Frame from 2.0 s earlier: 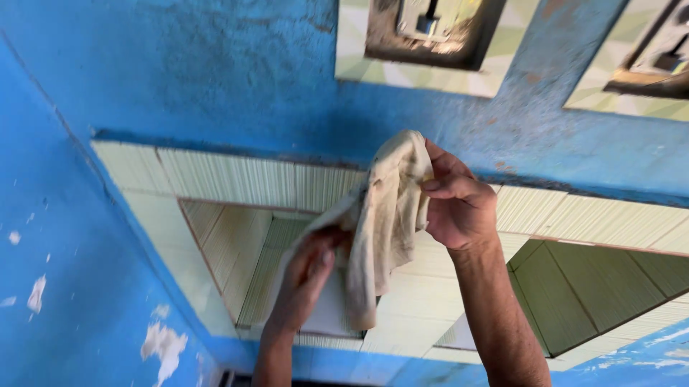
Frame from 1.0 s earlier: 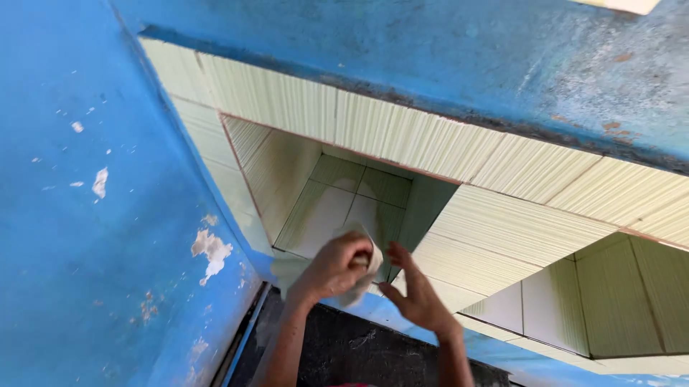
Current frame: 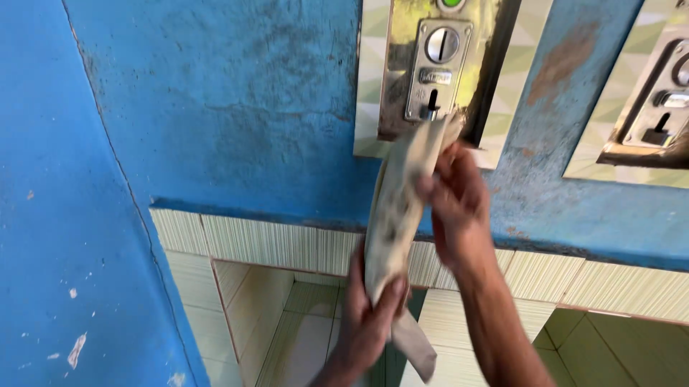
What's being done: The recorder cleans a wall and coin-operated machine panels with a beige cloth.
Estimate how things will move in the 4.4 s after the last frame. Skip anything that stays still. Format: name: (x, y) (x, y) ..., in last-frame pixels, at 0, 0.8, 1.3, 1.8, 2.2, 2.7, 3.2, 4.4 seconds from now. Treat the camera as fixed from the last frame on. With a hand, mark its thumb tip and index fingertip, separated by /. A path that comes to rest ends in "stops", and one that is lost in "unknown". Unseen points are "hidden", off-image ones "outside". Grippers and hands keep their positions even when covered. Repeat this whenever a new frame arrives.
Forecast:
beige cleaning cloth: (398, 220) (401, 196) (418, 240) (459, 101) (464, 131) (558, 144) (544, 190) (437, 256)
left hand: (403, 281)/(380, 241) (393, 200)/(396, 175) (407, 271)/(416, 244) (453, 128)/(457, 93) (450, 165)/(460, 140) (546, 147)/(559, 125) (530, 206)/(537, 201) (436, 292)/(445, 278)
right hand: (425, 177)/(435, 145) (419, 89)/(425, 38) (417, 146)/(410, 119) outside (459, 0)/outside outside (532, 50)/(545, 36) (423, 160)/(407, 138)

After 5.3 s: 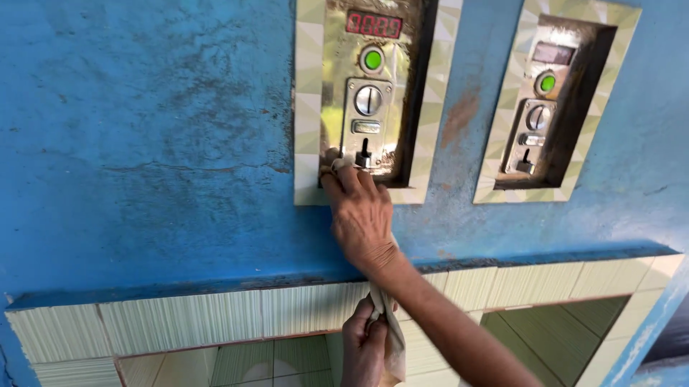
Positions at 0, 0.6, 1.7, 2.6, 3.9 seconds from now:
beige cleaning cloth: (381, 301) (415, 236) (324, 141) (371, 174) (379, 211)
left hand: (383, 321)/(388, 292) (387, 312)/(390, 279) (348, 232)/(344, 185) (361, 261)/(362, 208) (371, 272)/(373, 225)
right hand: (346, 199)/(332, 174) (431, 188)/(421, 158) (342, 122)/(323, 101) (381, 118)/(375, 105) (386, 143)/(376, 122)

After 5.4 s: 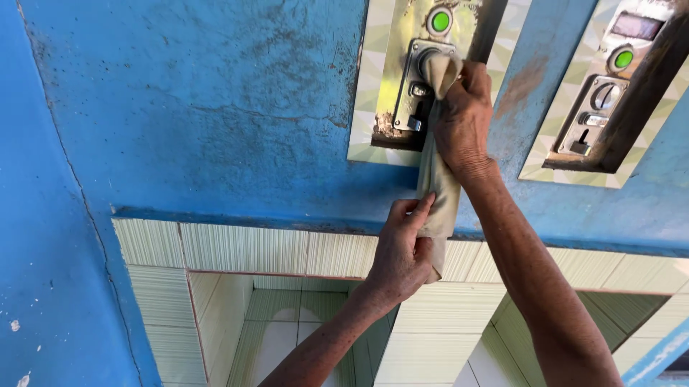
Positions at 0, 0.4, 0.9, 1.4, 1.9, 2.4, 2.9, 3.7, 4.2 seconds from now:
beige cleaning cloth: (437, 172) (436, 180) (420, 343) outside outside outside outside outside outside
left hand: (419, 237)/(432, 192) (410, 231)/(421, 189) (358, 318)/(362, 308) (444, 359)/(441, 348) (389, 370)/(387, 365) outside outside outside/(347, 359) (340, 344)/(339, 340)
right hand: (441, 97)/(433, 77) (457, 86)/(453, 76) (484, 351)/(481, 315) outside/(432, 369) (506, 375)/(489, 359) outside outside outside outside

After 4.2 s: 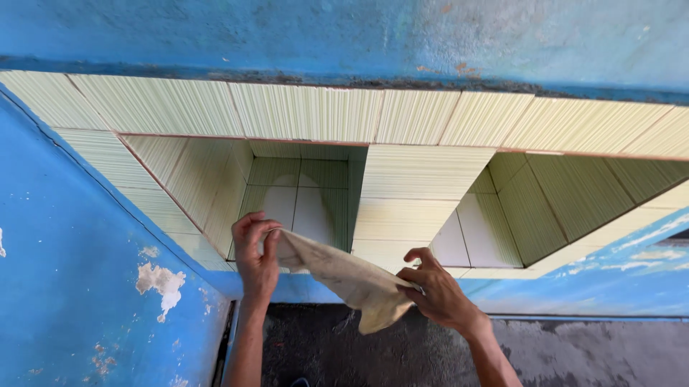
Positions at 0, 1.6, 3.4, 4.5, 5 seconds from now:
beige cleaning cloth: (350, 279) outside outside outside outside
left hand: (278, 231)/(277, 228) (414, 69)/outside outside outside outside
right hand: (399, 295)/(399, 289) outside outside outside unknown

